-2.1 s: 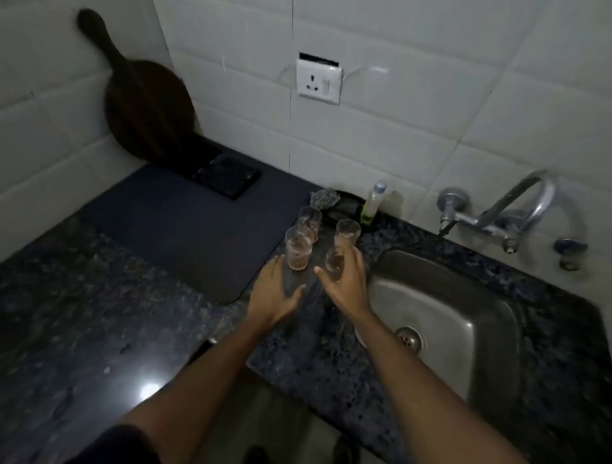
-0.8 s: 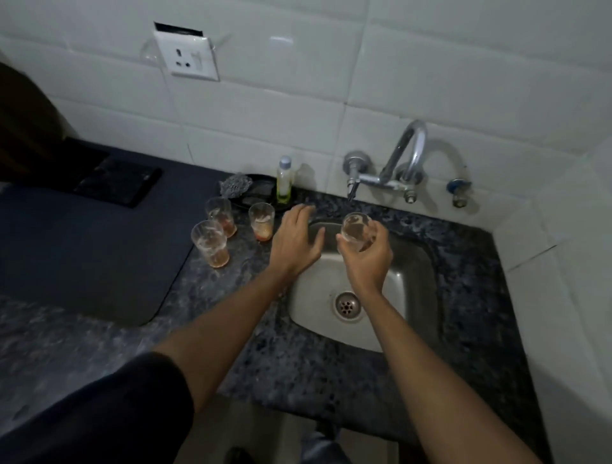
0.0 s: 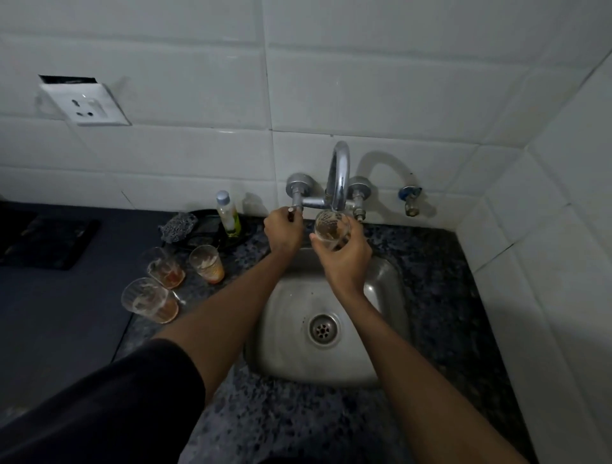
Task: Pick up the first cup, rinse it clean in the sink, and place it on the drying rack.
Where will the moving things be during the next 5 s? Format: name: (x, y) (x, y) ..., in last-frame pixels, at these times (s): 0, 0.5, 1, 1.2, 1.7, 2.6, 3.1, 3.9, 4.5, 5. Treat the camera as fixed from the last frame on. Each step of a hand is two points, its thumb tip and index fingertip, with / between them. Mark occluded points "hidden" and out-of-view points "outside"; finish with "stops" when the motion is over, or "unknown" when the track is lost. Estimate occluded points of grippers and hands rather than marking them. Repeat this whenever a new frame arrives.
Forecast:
small clear glass cup: (331, 230) (329, 226) (329, 228) (335, 234) (326, 226) (326, 232) (323, 235) stops
left hand: (297, 210)/(298, 224) (295, 211)/(298, 223) (321, 213)/(336, 230) (332, 221)/(344, 227) (327, 214)/(335, 220) (330, 212)/(342, 222) (335, 221)/(341, 226) (332, 224)/(341, 229) (331, 225)/(337, 231) (329, 234)/(323, 212)
right hand: (312, 235)/(338, 215) (311, 229)/(335, 215) (313, 233)/(336, 216) (323, 244)/(342, 217) (332, 237)/(326, 231) (334, 246)/(325, 232) (327, 244)/(323, 241) (330, 256)/(323, 247) (328, 239)/(324, 238) (321, 257)/(334, 230)

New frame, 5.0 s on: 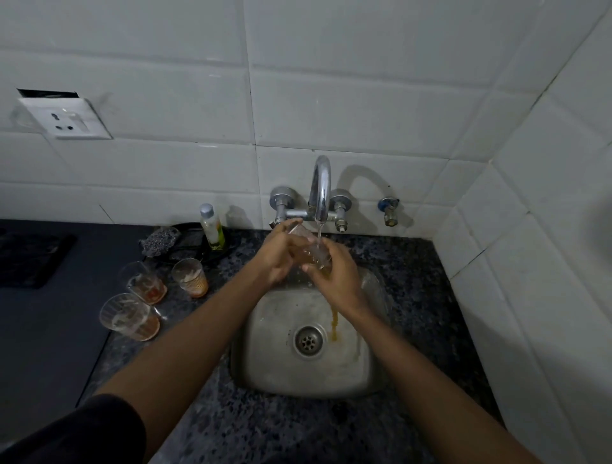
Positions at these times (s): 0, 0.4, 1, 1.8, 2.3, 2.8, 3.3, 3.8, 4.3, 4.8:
small clear glass cup: (310, 247) (314, 248) (331, 254) (329, 253) (329, 253) (325, 257) (328, 254) (310, 252) (314, 254) (309, 250)
left hand: (313, 244)/(307, 223) (315, 252)/(318, 224) (313, 253)/(323, 226) (312, 257)/(320, 228) (312, 254)/(325, 222) (308, 257)/(321, 228) (313, 259)/(321, 236) (301, 248)/(311, 241) (306, 231)/(315, 240) (305, 230)/(312, 240)
right hand: (306, 266)/(318, 241) (304, 269)/(319, 249) (319, 263)/(331, 247) (317, 263)/(332, 241) (312, 264)/(330, 239) (317, 253)/(324, 252) (312, 263)/(327, 243) (322, 270)/(316, 244) (310, 269)/(317, 238) (312, 267)/(306, 239)

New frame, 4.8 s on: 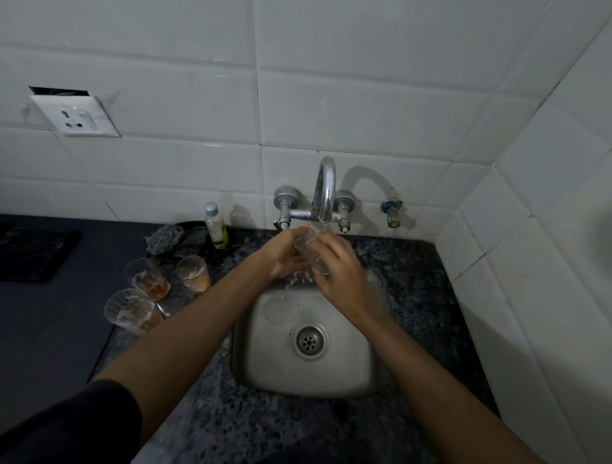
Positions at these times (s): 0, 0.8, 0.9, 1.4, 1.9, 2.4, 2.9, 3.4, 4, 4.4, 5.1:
left hand: (309, 229)/(316, 239) (312, 228)/(319, 237) (308, 231)/(317, 236) (307, 232)/(318, 236) (308, 231)/(321, 237) (307, 239)/(316, 245) (316, 235)/(328, 241) (313, 240)/(324, 245) (321, 238)/(329, 245) stops
right hand: (315, 266)/(310, 238) (310, 265)/(310, 236) (306, 260)/(319, 230) (306, 254)/(317, 228) (307, 262)/(315, 227) (315, 266)/(312, 249) (309, 259)/(308, 254) (316, 260)/(308, 248) (322, 262)/(312, 247) (320, 266)/(310, 248) (322, 265)/(314, 259)

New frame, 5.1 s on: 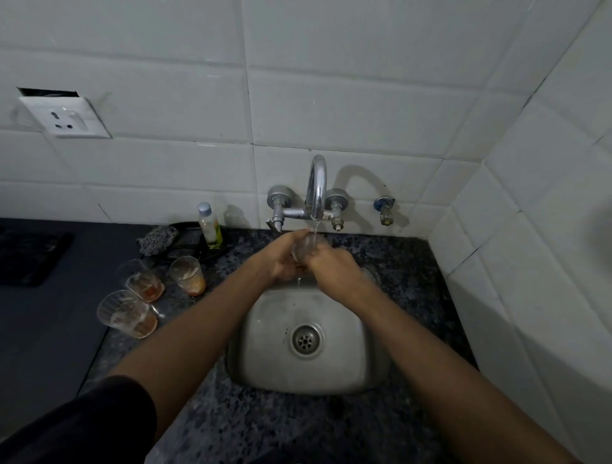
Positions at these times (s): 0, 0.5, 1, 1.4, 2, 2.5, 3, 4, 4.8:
small clear glass cup: (309, 248) (309, 247) (306, 246) (313, 244) (307, 254) (308, 259) (308, 251) (321, 264) (318, 266)
left hand: (312, 234)/(320, 244) (311, 239)/(321, 246) (307, 236)/(320, 243) (308, 228)/(316, 238) (295, 227)/(305, 237) (283, 227)/(277, 234) (279, 229)/(275, 232) (281, 230)/(273, 234) (279, 242)/(267, 248)
right hand: (315, 263)/(307, 257) (303, 262)/(303, 252) (300, 257)/(297, 249) (301, 252)/(323, 234) (295, 272)/(311, 257) (296, 273)/(314, 257) (296, 271)/(314, 252) (307, 278)/(325, 260) (302, 279)/(320, 261)

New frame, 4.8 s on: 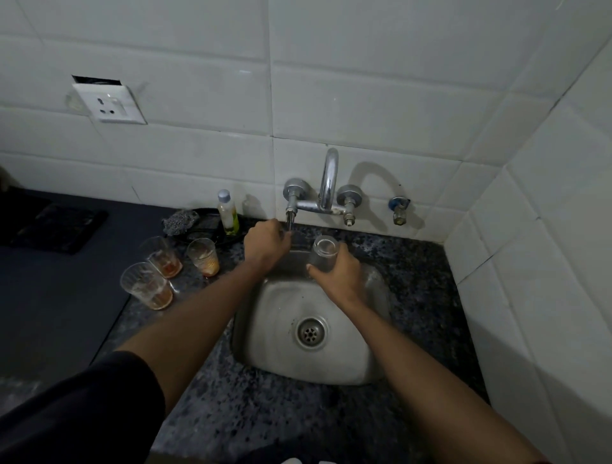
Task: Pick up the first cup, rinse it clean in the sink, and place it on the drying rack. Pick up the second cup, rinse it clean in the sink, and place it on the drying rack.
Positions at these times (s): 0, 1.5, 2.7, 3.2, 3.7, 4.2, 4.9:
small clear glass cup: (323, 255) (63, 199) (57, 203) stops
small clear glass cup: (204, 257) (204, 257) (204, 257) (204, 257) (205, 255) (211, 257) (321, 238)
left hand: (289, 230)/(278, 236) (49, 258)/(24, 253) (53, 260)/(28, 256) (94, 289)/(70, 281) (142, 325)/(118, 314) (153, 337)/(131, 322) (285, 242)/(268, 223)
right hand: (307, 267)/(327, 252) (57, 215)/(76, 199) (61, 219)/(73, 191) (102, 215)/(106, 206) (184, 268)/(201, 236) (194, 268)/(208, 241) (305, 247)/(325, 226)

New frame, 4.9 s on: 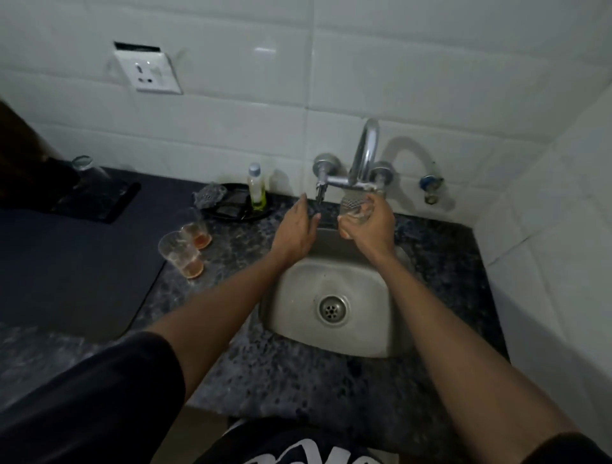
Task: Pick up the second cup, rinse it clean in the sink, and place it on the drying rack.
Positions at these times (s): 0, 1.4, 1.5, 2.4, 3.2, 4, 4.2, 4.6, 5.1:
small clear glass cup: (353, 213) (351, 200) (351, 200) (347, 217) (352, 205) (352, 207) (359, 203) stops
left hand: (317, 216)/(300, 197) (321, 188)/(320, 199) (324, 192)/(324, 204) (346, 198)/(362, 213) (352, 191)/(365, 200) (355, 190)/(364, 201) (357, 196)/(363, 200) (356, 194)/(363, 200) (358, 189)/(366, 199)
right hand: (339, 220)/(359, 201) (337, 205)/(356, 192) (336, 205)/(356, 192) (348, 231)/(341, 224) (346, 211)/(343, 211) (358, 222)/(346, 210) (344, 210)/(344, 214) (347, 210)/(343, 211) (353, 221)/(344, 209)

